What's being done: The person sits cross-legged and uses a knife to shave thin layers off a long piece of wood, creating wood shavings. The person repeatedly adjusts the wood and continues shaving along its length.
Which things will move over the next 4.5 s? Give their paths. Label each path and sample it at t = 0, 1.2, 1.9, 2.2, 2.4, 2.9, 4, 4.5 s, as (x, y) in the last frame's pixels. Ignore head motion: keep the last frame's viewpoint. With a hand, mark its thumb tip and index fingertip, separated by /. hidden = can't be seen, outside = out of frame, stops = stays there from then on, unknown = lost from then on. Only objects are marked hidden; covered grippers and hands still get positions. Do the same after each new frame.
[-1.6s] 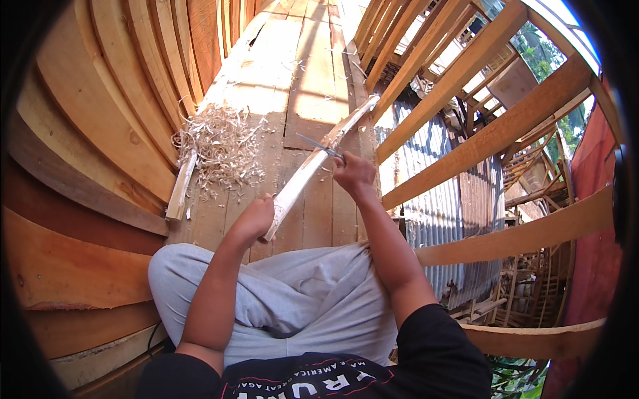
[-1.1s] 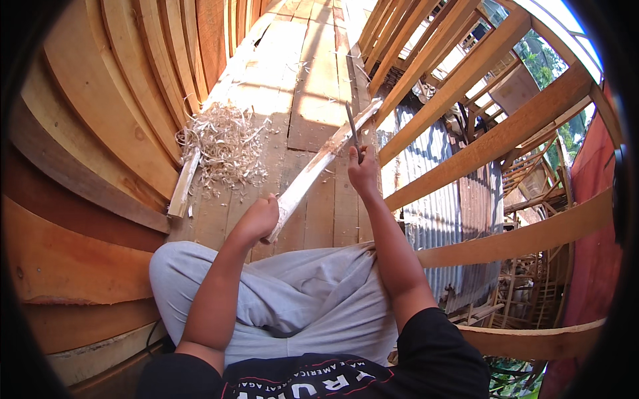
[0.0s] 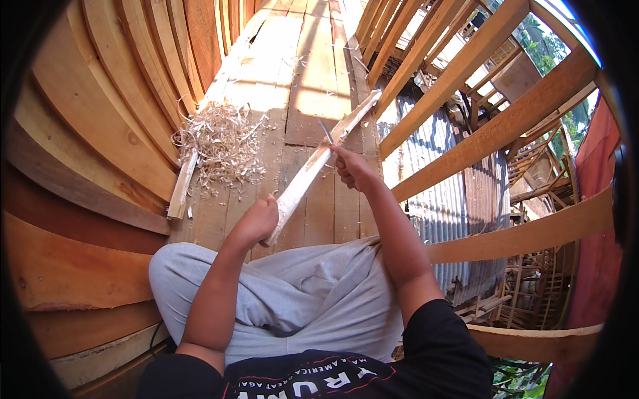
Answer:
knife with dark handle: (332, 141) (237, 88) (213, 79) (211, 87) (243, 84) (368, 179) (363, 168) (347, 148)
left hand: (271, 195)/(273, 218) (281, 204)/(274, 206) (273, 190)/(280, 211) (275, 190)/(279, 210) (275, 189)/(281, 209) (266, 186)/(274, 203) (274, 188)/(279, 210) (282, 189)/(287, 213)
right hand: (335, 143)/(349, 164) (245, 98)/(257, 100) (221, 79)/(233, 70) (223, 80)/(227, 78) (260, 95)/(267, 93) (362, 172)/(365, 176) (353, 171)/(357, 165) (342, 156)/(345, 147)

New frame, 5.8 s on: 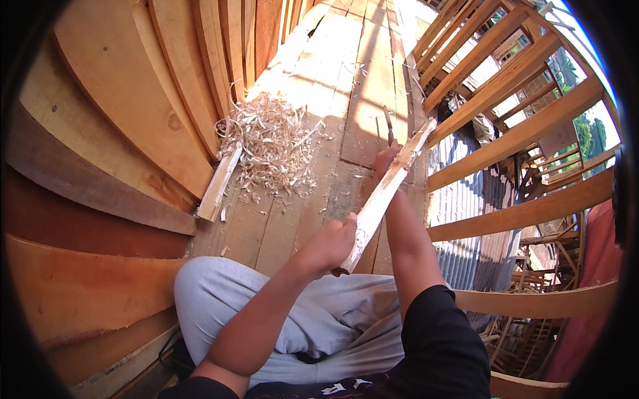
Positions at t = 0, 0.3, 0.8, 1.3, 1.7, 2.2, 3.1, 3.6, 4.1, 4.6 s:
long pale wooden stick: (387, 187) (391, 187) (390, 189) (396, 189) (392, 190) (394, 190) (393, 200) (388, 198) (394, 199) (395, 202)
knife with dark handle: (389, 132) (393, 134) (388, 142) (375, 168) (359, 179) (335, 194) (334, 194) (342, 189) (354, 212) (359, 209)
left hand: (354, 215)/(352, 250) (359, 215)/(356, 251) (356, 213)/(354, 246) (361, 212)/(357, 240) (358, 210)/(357, 236) (359, 213)/(356, 235) (358, 222)/(347, 216) (365, 222)/(359, 241) (372, 228)/(368, 256) (370, 228)/(366, 262)
right hand: (388, 152)/(390, 148) (389, 152)/(391, 149) (383, 168)/(389, 152) (363, 184)/(367, 174) (342, 203)/(351, 193) (335, 213)/(345, 203) (333, 217)/(346, 207) (336, 209)/(349, 201) (376, 208)/(371, 202) (384, 197)/(377, 194)

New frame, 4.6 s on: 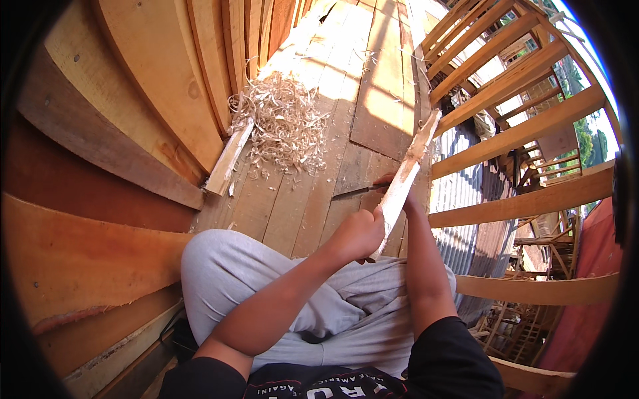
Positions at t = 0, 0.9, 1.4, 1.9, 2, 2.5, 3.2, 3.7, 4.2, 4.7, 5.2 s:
knife with dark handle: (361, 191) (357, 181) (338, 199) (322, 184) (317, 193) (295, 196) (281, 194) (315, 177) (331, 169) (334, 168) (337, 189)
left hand: (380, 205)/(373, 239) (380, 206)/(371, 241) (379, 205)/(371, 241) (379, 206)/(370, 241) (379, 206)/(370, 241) (380, 206)/(368, 236) (378, 206)/(368, 236) (379, 206)/(371, 240) (379, 206)/(372, 240) (377, 206)/(369, 238) (377, 203)/(361, 219)
right hand: (387, 179)/(380, 176) (372, 188)/(368, 180) (355, 195)/(353, 187) (340, 191)/(337, 183) (338, 195)/(334, 187) (320, 196)/(318, 188) (307, 195)/(306, 186) (336, 186)/(333, 177) (351, 179)/(350, 170) (351, 184)/(352, 178) (335, 212)/(338, 208)

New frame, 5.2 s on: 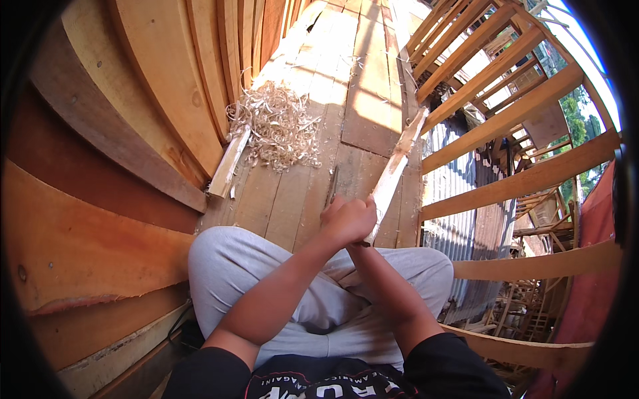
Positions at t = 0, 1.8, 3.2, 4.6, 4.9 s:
long pale wooden stick: (392, 174) (399, 173) (393, 169) (387, 159) (386, 160)
knife with dark handle: (332, 189) (316, 189) (307, 175) (376, 169) (368, 166)
left hand: (369, 195)/(356, 212) (378, 194)/(370, 222) (373, 192)/(366, 223) (345, 184)/(352, 205) (347, 186)/(353, 203)
right hand: (332, 210)/(335, 206) (306, 196)/(310, 184) (306, 185)/(311, 173) (388, 184)/(388, 181) (385, 176)/(380, 190)

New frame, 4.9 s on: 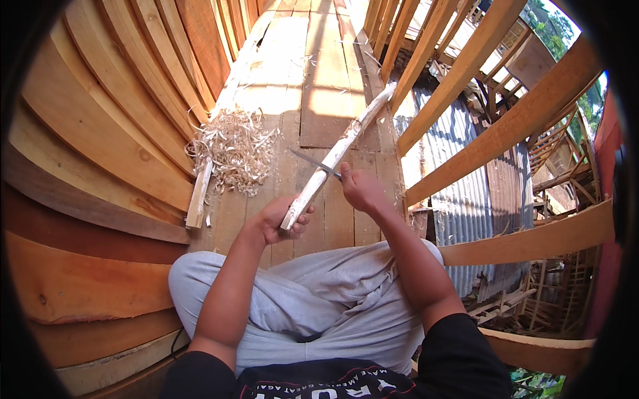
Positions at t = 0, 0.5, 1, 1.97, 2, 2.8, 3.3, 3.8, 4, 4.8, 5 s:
long pale wooden stick: (334, 155) (336, 155) (334, 154) (324, 163) (324, 163) (319, 162) (323, 158) (334, 162) (324, 157) (328, 160) (322, 162)
knife with dark handle: (323, 166) (329, 160) (319, 161) (308, 170) (305, 176) (310, 166) (320, 151) (351, 138) (320, 156) (365, 154) (360, 146)
left hand: (300, 192)/(309, 208) (304, 205)/(310, 217) (298, 202)/(305, 218) (287, 203)/(297, 221) (287, 203)/(297, 221) (284, 204)/(294, 221) (287, 204)/(297, 221) (292, 210)/(303, 224) (283, 205)/(295, 221) (298, 196)/(305, 225) (293, 198)/(301, 227)
right hand: (340, 172)/(344, 187) (348, 160)/(353, 176) (343, 162)/(347, 179) (333, 167)/(340, 186) (335, 165)/(341, 183) (337, 162)/(343, 180) (342, 157)/(347, 175) (362, 145)/(363, 161) (346, 151)/(349, 168) (371, 161)/(370, 161) (359, 146)/(360, 144)

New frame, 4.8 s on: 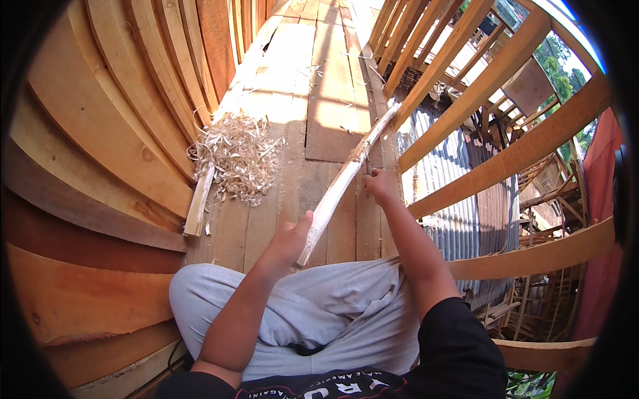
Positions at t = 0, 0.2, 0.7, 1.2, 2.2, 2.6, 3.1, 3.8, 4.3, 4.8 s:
knife with dark handle: (367, 170) (363, 162) (348, 154) (328, 155) (381, 164) (330, 179) (318, 197) (317, 190) (327, 172) (348, 157)
left hand: (312, 211)/(316, 240) (307, 213)/(312, 242) (313, 211)/(319, 240) (312, 210)/(318, 235) (304, 201)/(315, 221) (311, 204)/(323, 219) (307, 209)/(323, 228) (306, 212)/(323, 229) (304, 211)/(321, 227) (309, 220)/(326, 236)
right hand: (372, 177)/(372, 177) (362, 162)/(363, 160) (357, 170)/(356, 167) (323, 165)/(322, 169) (388, 185)/(391, 190) (347, 186)/(345, 203) (341, 197)/(343, 211) (349, 183)/(352, 197) (353, 177)/(355, 192) (368, 162)/(368, 176)

